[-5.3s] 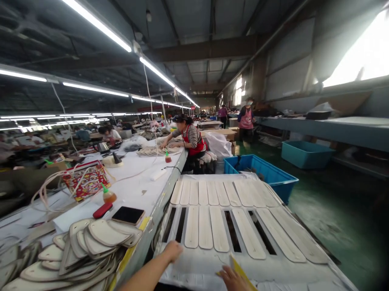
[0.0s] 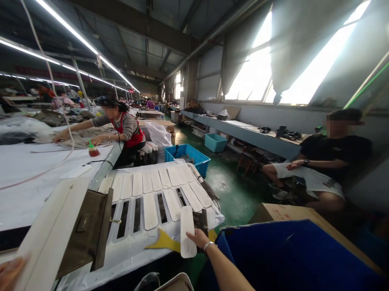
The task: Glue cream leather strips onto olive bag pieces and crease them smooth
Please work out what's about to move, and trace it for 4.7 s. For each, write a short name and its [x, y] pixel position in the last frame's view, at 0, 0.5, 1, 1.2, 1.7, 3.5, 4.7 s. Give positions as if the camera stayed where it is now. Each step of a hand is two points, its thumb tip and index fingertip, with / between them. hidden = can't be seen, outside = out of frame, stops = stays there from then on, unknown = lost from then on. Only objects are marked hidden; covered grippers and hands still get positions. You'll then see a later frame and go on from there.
olive bag shell with cream lining: [176, 284] [176, 284] [176, 284] [176, 284] [176, 284] hidden outside
cream leather strip: hidden hidden [53, 251] [64, 235] [83, 269] outside outside
cream leather strip: hidden [185, 233] [180, 242] stops
flat olive pocket panel: hidden hidden [97, 237] [116, 224] [109, 271] [196, 231] [196, 231]

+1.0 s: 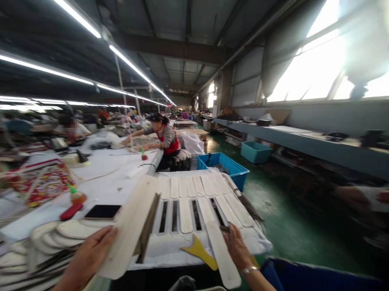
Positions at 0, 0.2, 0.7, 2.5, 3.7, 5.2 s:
cream leather strip: [131, 226] [140, 215] [156, 242] outside outside outside
flat olive pocket panel: [148, 226] [162, 219] [156, 258] [233, 250] stops
left hand: [123, 229]/[122, 233] [129, 214]/[136, 222] [40, 226]/[129, 208] unknown
right hand: [223, 234]/[224, 221] [214, 209]/[217, 193] [192, 274]/[182, 219] outside outside outside/[222, 277]

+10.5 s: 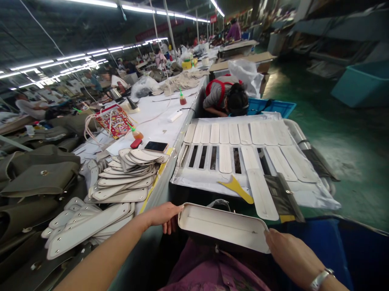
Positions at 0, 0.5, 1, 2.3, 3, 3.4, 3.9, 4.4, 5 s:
olive bag shell with cream lining: [222, 238] [222, 239] [222, 237] [214, 232] [214, 228] [214, 229] [213, 227] [217, 227] [221, 222]
cream leather strip: [223, 227] [223, 227] [223, 226] [215, 228] [215, 226] [215, 227] [214, 227] [219, 226] [220, 228]
left hand: [184, 209]/[178, 225] [184, 212]/[179, 225] [182, 210]/[176, 219] [245, 265]/[255, 242] [245, 266]/[253, 239] [247, 269]/[252, 239] [249, 270]/[253, 238] [178, 205]/[175, 206] [220, 215]/[232, 212]

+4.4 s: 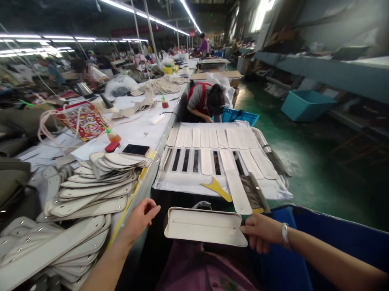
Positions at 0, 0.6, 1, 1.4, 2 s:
cream leather strip: [205, 227] [206, 229] [209, 235] [209, 234] [206, 232]
left hand: [165, 210]/[161, 212] [207, 216]/[217, 212] [222, 224]/[227, 226] [223, 227]/[228, 220] unknown
right hand: [237, 230]/[249, 240] [238, 217]/[235, 215] [240, 223]/[238, 228] [231, 221]/[232, 222] [205, 215]/[197, 217]

